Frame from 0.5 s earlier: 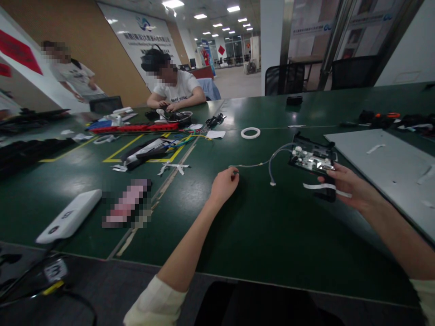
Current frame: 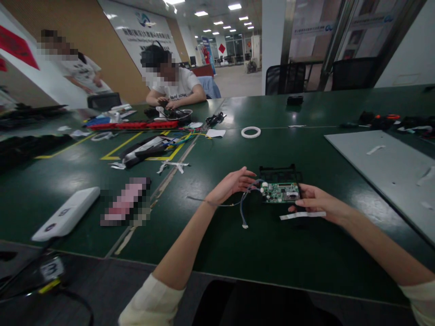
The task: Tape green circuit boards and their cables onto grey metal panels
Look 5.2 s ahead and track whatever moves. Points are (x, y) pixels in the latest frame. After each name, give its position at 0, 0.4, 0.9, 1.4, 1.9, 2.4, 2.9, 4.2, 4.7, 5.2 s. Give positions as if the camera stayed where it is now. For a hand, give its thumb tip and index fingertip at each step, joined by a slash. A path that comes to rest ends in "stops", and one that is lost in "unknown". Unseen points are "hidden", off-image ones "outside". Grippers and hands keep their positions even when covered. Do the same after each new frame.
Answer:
green circuit board in black bracket with cables: (281, 191) (275, 196) (274, 193) (269, 188) (266, 188) (266, 190) (260, 192) (266, 192) stops
white tape strip: (302, 215) (298, 219) (299, 219) (291, 210) (285, 207) (283, 206) (242, 181) (221, 201) stops
left hand: (247, 170)/(256, 176) (259, 190)/(262, 180) (257, 184)/(255, 184) (253, 180)/(250, 179) (251, 180)/(248, 181) (250, 183)/(249, 181) stops
right hand: (297, 203)/(285, 189) (292, 205)/(279, 193) (295, 199)/(281, 186) (296, 202)/(285, 189) (295, 205)/(293, 207) (296, 200)/(293, 199) (262, 187)/(257, 181) (343, 147)/(339, 146) unknown

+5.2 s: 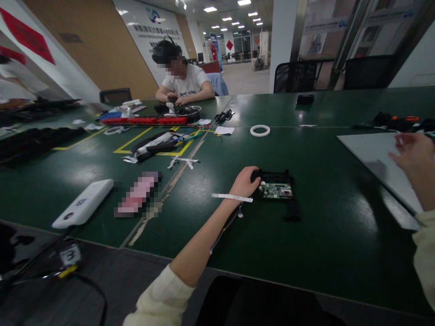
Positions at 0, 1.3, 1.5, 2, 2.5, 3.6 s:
green circuit board in black bracket with cables: (277, 190) (271, 190) (279, 179) (280, 181) (280, 180) (276, 189)

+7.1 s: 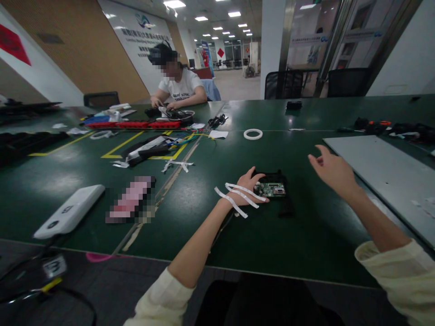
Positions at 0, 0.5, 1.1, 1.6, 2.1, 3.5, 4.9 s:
grey metal panel: (398, 177) (388, 180) (380, 182) (323, 188) (300, 193) (289, 196) (289, 196)
green circuit board in black bracket with cables: (271, 189) (272, 189) (276, 183) (273, 175) (274, 178) (287, 185) (288, 187)
white tape strip: (231, 201) (230, 200) (230, 199) (226, 197) (228, 197) (246, 196) (245, 198)
white tape strip: (243, 195) (241, 194) (242, 191) (238, 188) (240, 189) (257, 190) (256, 193)
white tape strip: (246, 190) (246, 188) (248, 185) (246, 181) (248, 181) (266, 183) (266, 185)
left hand: (268, 203)/(265, 176) (268, 202)/(267, 172) (271, 198)/(268, 167) (268, 191)/(264, 160) (270, 194)/(265, 163) (282, 199)/(278, 167) (284, 202)/(278, 167)

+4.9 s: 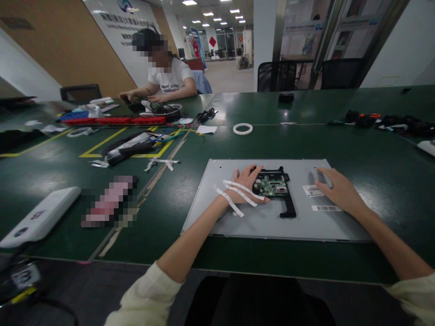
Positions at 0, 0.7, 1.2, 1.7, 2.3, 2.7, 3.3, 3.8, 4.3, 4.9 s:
white tape strip: (229, 199) (228, 203) (229, 204) (231, 206) (233, 204) (232, 204) (238, 193) (245, 194) stops
white tape strip: (241, 193) (239, 195) (241, 197) (243, 198) (245, 196) (241, 192) (247, 182) (255, 186) stops
white tape strip: (245, 187) (241, 190) (239, 190) (240, 191) (244, 189) (279, 151) (279, 165) (285, 174) stops
left hand: (268, 202)/(264, 166) (268, 200)/(265, 165) (268, 192)/(262, 158) (267, 190)/(263, 158) (262, 182)/(261, 161) (258, 175)/(256, 164) (264, 165)/(267, 155) (275, 174)/(278, 171) stops
right hand: (318, 183)/(315, 170) (268, 184)/(263, 184) (263, 195)/(258, 193) (265, 195)/(260, 193) (268, 188)/(266, 190) (298, 166)/(296, 166) (296, 171)/(296, 166) (296, 179)/(295, 177) (295, 184)/(293, 181) (294, 184)/(293, 182)

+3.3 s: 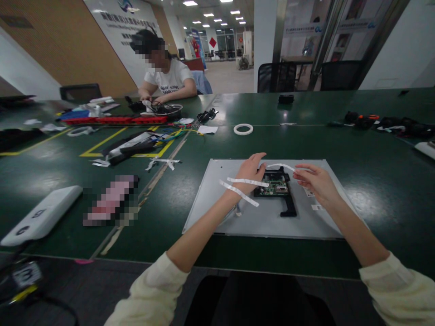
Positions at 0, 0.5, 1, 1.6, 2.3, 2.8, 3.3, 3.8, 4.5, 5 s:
white tape strip: (239, 192) (246, 193) (246, 193) (247, 194) (247, 194) (246, 195) (244, 194) (231, 190) (246, 205) (250, 211)
white tape strip: (248, 181) (256, 185) (257, 186) (257, 186) (257, 186) (255, 185) (261, 181) (287, 178) (292, 198) (288, 200)
white tape strip: (280, 165) (286, 174) (285, 175) (284, 174) (284, 175) (276, 170) stops
left hand: (265, 164)/(267, 154) (275, 174)/(278, 171) (277, 175)/(276, 171) (275, 175)/(275, 170) (275, 175)/(276, 171) (273, 173)/(271, 161) (265, 167)/(263, 149) (279, 174)/(278, 188) (283, 199)/(279, 211) (282, 202)/(276, 213)
right hand: (296, 171)/(296, 166) (296, 179)/(295, 176) (295, 184)/(293, 181) (294, 183)/(293, 182) (298, 186)/(300, 187) (273, 189)/(273, 188) (280, 184)/(278, 188) (297, 177)/(298, 186) (302, 197)/(309, 205) (297, 200)/(307, 207)

